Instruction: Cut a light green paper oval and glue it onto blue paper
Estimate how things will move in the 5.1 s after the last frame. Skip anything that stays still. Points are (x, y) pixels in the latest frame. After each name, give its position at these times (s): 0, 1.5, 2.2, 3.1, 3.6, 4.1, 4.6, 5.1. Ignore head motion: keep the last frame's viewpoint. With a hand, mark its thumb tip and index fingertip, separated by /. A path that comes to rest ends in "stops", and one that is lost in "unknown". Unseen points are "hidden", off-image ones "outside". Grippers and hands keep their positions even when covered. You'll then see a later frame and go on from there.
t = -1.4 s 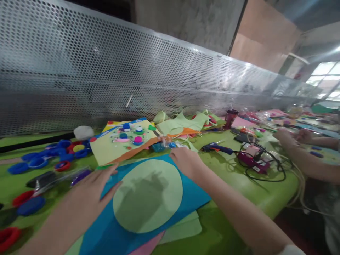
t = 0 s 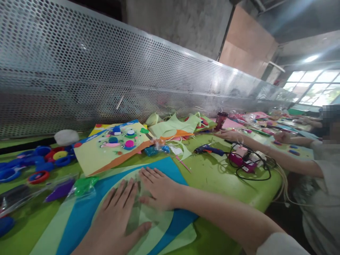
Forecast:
left hand: (147, 221)/(139, 186) (145, 222)/(142, 182) (141, 220)/(139, 184) (142, 224)/(140, 183) (147, 236)/(141, 183) (147, 225)/(136, 181) (145, 217)/(132, 180) (143, 212)/(133, 181)

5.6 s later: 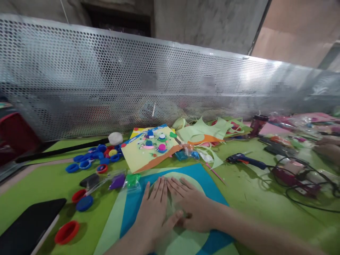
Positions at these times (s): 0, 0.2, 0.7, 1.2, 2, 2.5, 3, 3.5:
left hand: (181, 211)/(170, 183) (177, 209)/(170, 183) (175, 203)/(168, 180) (189, 231)/(185, 187) (183, 210)/(171, 184) (186, 210)/(170, 183) (180, 210)/(173, 187) (178, 211)/(165, 183)
right hand: (175, 223)/(167, 185) (172, 230)/(167, 186) (169, 238)/(167, 191) (170, 249)/(160, 198) (177, 214)/(173, 178) (173, 212)/(172, 180) (176, 210)/(173, 179) (173, 211)/(169, 180)

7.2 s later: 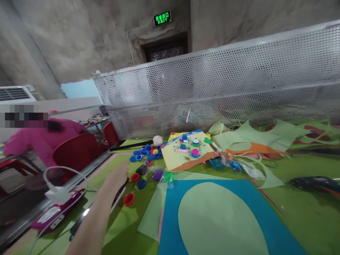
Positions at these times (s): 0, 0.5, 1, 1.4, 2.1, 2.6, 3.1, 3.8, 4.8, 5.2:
red bottle cap: (135, 178) (132, 176) (174, 183) (199, 215) (204, 239) (206, 221) (205, 234) (207, 240) (209, 246) (212, 246)

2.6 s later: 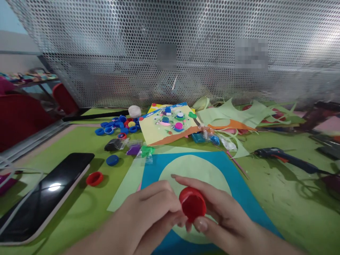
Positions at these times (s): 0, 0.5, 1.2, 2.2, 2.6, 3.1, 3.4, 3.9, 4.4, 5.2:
red bottle cap: (192, 204) (188, 219) (190, 229) (192, 223) (199, 221) (188, 225) (188, 229) (191, 230) (195, 242) (195, 245)
left hand: (177, 209)/(176, 230) (196, 242)/(199, 199) (195, 247)/(198, 203) (172, 219)/(187, 204) (204, 248)/(199, 195) (179, 242)/(178, 243) (195, 239)/(179, 234) outside/(181, 231) outside outside
right hand: (191, 225)/(176, 180) (193, 229)/(177, 177) (194, 236)/(175, 185) (189, 225)/(168, 192) (188, 213)/(173, 183) (190, 221)/(195, 228) (197, 219)/(201, 234) (201, 224)/(210, 249) (201, 252)/outside outside/(203, 247)

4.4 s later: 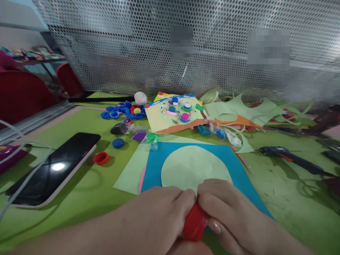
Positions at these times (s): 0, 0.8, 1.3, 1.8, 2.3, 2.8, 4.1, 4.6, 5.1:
red bottle cap: (194, 222) (197, 225) (193, 240) (184, 221) (185, 216) (188, 215) (190, 207) (184, 200) (195, 195)
left hand: (226, 253)/(187, 231) (233, 250)/(195, 244) outside (201, 248)/(173, 235) (190, 238)/(179, 227) (193, 233)/(182, 221) (185, 214)/(182, 209) (178, 200)/(181, 197) (183, 195)/(195, 198)
right hand: (212, 226)/(209, 232) (212, 229)/(207, 224) (213, 238)/(218, 248) (203, 215)/(207, 231) (208, 214)/(213, 234) (206, 212)/(218, 223) (203, 201)/(214, 216) (197, 196)/(199, 210) (209, 192)/(219, 222)

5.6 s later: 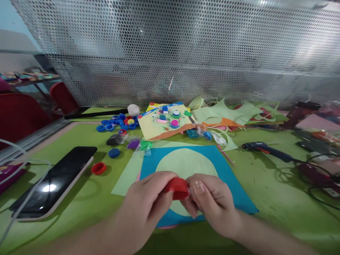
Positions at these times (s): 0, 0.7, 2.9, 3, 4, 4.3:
red bottle cap: (177, 188) (178, 186) (166, 178) (165, 178) (174, 189) (173, 186)
left hand: (170, 186)/(179, 190) (168, 184)/(175, 175) (169, 173)/(168, 184) (169, 173)/(168, 184) (167, 186)/(174, 190) (165, 184)/(175, 184)
right hand: (192, 182)/(199, 212) (182, 185)/(195, 197) (184, 195)/(193, 176) (171, 195)/(188, 181) (180, 194)/(180, 196) (184, 186)/(182, 196)

